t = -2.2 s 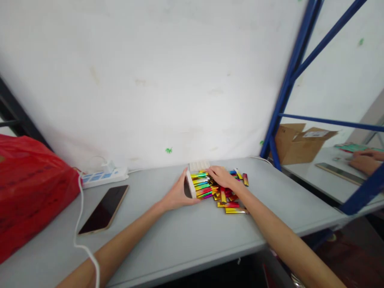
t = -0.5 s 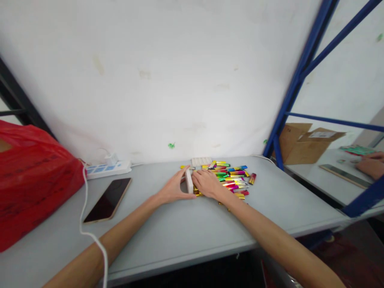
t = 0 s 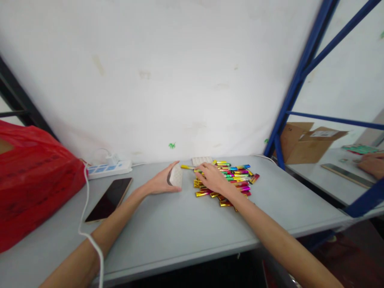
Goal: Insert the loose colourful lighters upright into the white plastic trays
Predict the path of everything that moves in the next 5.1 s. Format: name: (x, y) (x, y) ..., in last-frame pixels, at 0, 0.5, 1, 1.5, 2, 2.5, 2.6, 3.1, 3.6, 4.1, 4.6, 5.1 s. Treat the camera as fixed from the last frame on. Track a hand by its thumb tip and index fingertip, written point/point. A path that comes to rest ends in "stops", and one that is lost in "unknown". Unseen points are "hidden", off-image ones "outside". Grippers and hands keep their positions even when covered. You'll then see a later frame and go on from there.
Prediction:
white plastic tray: (176, 176) (170, 168) (184, 163) stops
white plastic tray: (202, 161) (201, 161) (200, 161) (193, 161) (168, 197) (185, 193) (188, 193) (194, 192) stops
silver and gold lighter: hidden hidden hidden hidden (213, 166) (210, 153) (205, 156) (198, 167) (198, 171) (181, 180) stops
left hand: (180, 189)/(177, 161) (172, 175)/(169, 169) (183, 167)/(187, 167) (194, 168)/(189, 154) (164, 207)/(169, 185) (181, 207)/(186, 182) (184, 207)/(189, 181) (190, 206)/(189, 179) (184, 206)/(182, 188) stops

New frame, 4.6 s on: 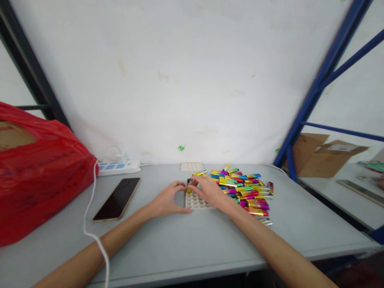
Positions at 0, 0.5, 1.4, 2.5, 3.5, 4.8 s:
green and gold lighter: hidden hidden (228, 177) (218, 172) (213, 175) (190, 188)
right hand: (189, 187)/(188, 182) (216, 176)/(215, 174) (226, 182)/(225, 180) (218, 166)/(214, 170) (212, 166)/(207, 180) (203, 172)/(201, 174)

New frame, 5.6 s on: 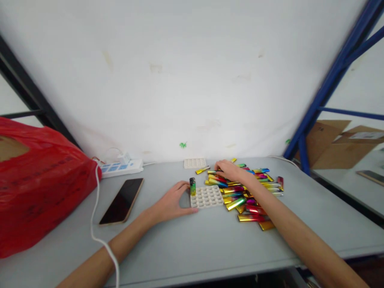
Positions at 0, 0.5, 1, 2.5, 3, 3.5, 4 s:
blue and gold lighter: (215, 171) (215, 159) (216, 162) (195, 191) stops
left hand: (197, 212)/(194, 191) (197, 212)/(194, 192) (197, 212)/(194, 191) (197, 212)/(196, 189) (148, 188)/(133, 177) (138, 190)/(127, 179) (193, 211)/(185, 181)
right hand: (216, 173)/(215, 172) (214, 160)/(214, 157) (212, 161)/(212, 167) (192, 194)/(199, 191) (215, 172)/(214, 173) (211, 171)/(205, 168) (211, 166)/(209, 167)

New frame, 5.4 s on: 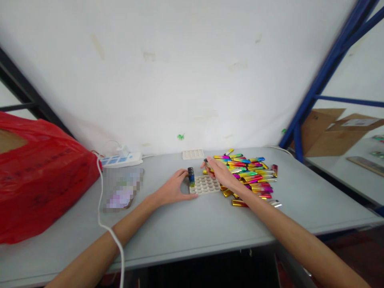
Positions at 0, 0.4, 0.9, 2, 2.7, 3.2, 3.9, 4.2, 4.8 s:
gold lighter with silvery top: (208, 166) (199, 179) (192, 183) (190, 179) (190, 179) (190, 179) (190, 179) hidden hidden
red and gold lighter: hidden hidden hidden (213, 163) (211, 166) (196, 183) (190, 184) stops
right hand: (206, 157)/(203, 169) (195, 174)/(201, 180) (194, 177)/(202, 178) (209, 157)/(212, 164) (203, 164)/(212, 173) (193, 180)/(199, 185) (194, 179)/(201, 180) (215, 166)/(216, 164) (211, 162)/(209, 164)

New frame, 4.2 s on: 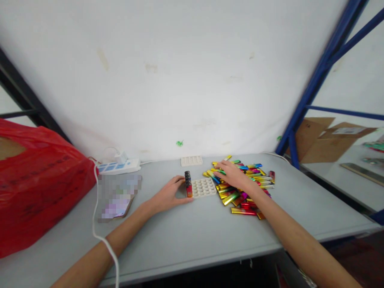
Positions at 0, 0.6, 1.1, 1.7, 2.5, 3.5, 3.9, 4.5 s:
blue and gold lighter: hidden (210, 167) (210, 175) (210, 175) (197, 180) (194, 178) stops
green and gold lighter: hidden hidden hidden hidden hidden hidden (222, 170) (213, 170)
right hand: (214, 173)/(214, 170) (210, 169)/(208, 170) (202, 170)/(205, 178) (206, 165)/(212, 180) (196, 181)/(195, 178) (217, 171)/(216, 169) (220, 172)/(219, 171) (209, 162)/(214, 170)

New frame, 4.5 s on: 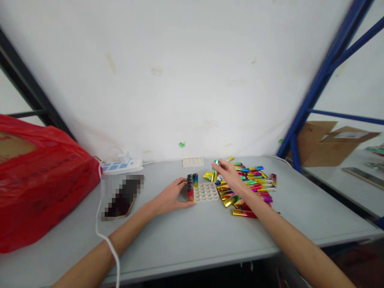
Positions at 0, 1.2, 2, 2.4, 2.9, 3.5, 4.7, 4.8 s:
green and gold lighter: (215, 171) hidden (202, 184) (197, 184) stops

